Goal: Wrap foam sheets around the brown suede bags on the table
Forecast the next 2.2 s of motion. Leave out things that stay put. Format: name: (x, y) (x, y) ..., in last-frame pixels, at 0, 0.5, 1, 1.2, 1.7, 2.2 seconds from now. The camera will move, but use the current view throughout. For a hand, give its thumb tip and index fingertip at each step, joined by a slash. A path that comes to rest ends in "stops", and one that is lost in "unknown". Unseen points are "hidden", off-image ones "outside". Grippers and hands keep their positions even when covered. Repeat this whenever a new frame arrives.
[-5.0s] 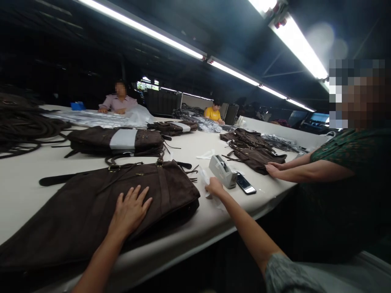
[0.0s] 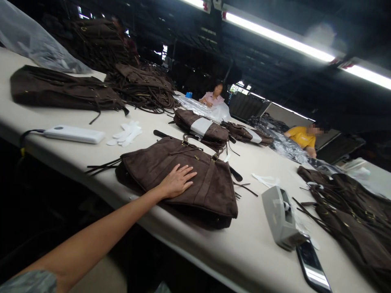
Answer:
left hand: (193, 182)/(197, 174) (193, 182)/(197, 173) (193, 182)/(196, 172) (192, 183)/(196, 173) (192, 178)/(196, 174) (207, 191)/(215, 182)

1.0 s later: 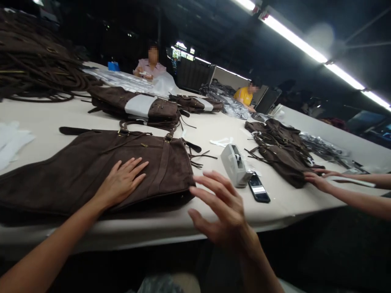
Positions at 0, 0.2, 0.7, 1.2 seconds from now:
left hand: (145, 176)/(148, 164) (144, 177)/(148, 164) (144, 172)/(150, 165) (166, 177)/(173, 165)

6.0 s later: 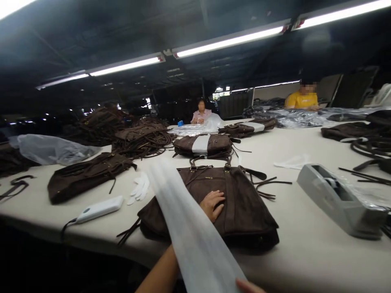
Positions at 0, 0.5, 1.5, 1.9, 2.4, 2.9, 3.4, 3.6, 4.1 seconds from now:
brown suede bag: (211, 205) (211, 205) (211, 205) (211, 205) (206, 204) (204, 204) (198, 202) stops
long white foam sheet: hidden (252, 234) hidden hidden hidden (253, 212) (256, 234) (257, 239) (262, 238)
left hand: (222, 206)/(226, 200) (218, 222)/(224, 208) (182, 207)/(185, 195) (175, 205)/(171, 195) (165, 199)/(161, 200) (161, 188)/(160, 197) (180, 198)/(183, 193) (187, 226)/(193, 207) (193, 231)/(212, 221)

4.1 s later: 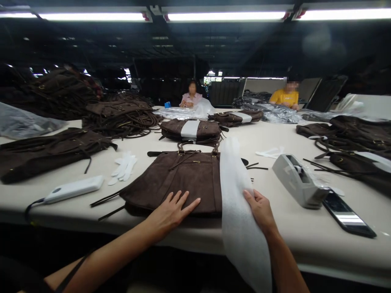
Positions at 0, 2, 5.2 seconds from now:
brown suede bag: (186, 183) (189, 138) (184, 194)
long white foam sheet: (241, 212) (236, 243) (192, 148)
left hand: (181, 209)/(200, 199) (183, 132)/(179, 128) unknown
right hand: (243, 190)/(241, 193) (252, 248)/(237, 239) (195, 153)/(198, 151)

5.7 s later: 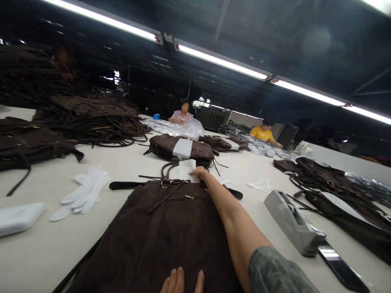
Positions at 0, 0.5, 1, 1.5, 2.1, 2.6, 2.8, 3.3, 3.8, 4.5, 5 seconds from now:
long white foam sheet: (187, 170) (192, 154) (194, 203) (193, 208) (202, 210) (202, 207) (200, 210) (199, 215) (197, 246) (199, 243) (195, 238)
right hand: (190, 168)/(192, 171) (192, 149)/(194, 149) (200, 221)/(194, 214) (204, 225)/(191, 220) (212, 233)/(195, 236) (222, 235)/(207, 235) (251, 267)/(239, 268) outside (219, 251)/(232, 263) (225, 230)/(221, 230) (209, 218)/(211, 229)

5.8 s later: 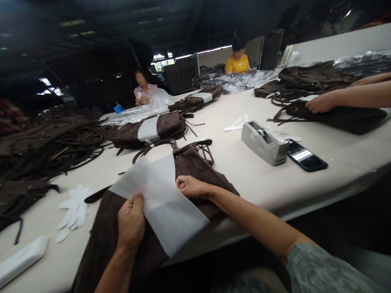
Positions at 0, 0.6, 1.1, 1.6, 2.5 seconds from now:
long white foam sheet: (162, 199) (166, 200) (175, 200) (174, 201) (178, 200)
left hand: (142, 191)/(146, 192) (141, 183)/(146, 182) (162, 180)/(159, 189) (162, 180)/(158, 184) (161, 179)/(156, 183)
right hand: (176, 196)/(177, 189) (177, 199)/(180, 200) (185, 198)/(179, 178) (183, 201)/(175, 198) (193, 196)/(180, 188)

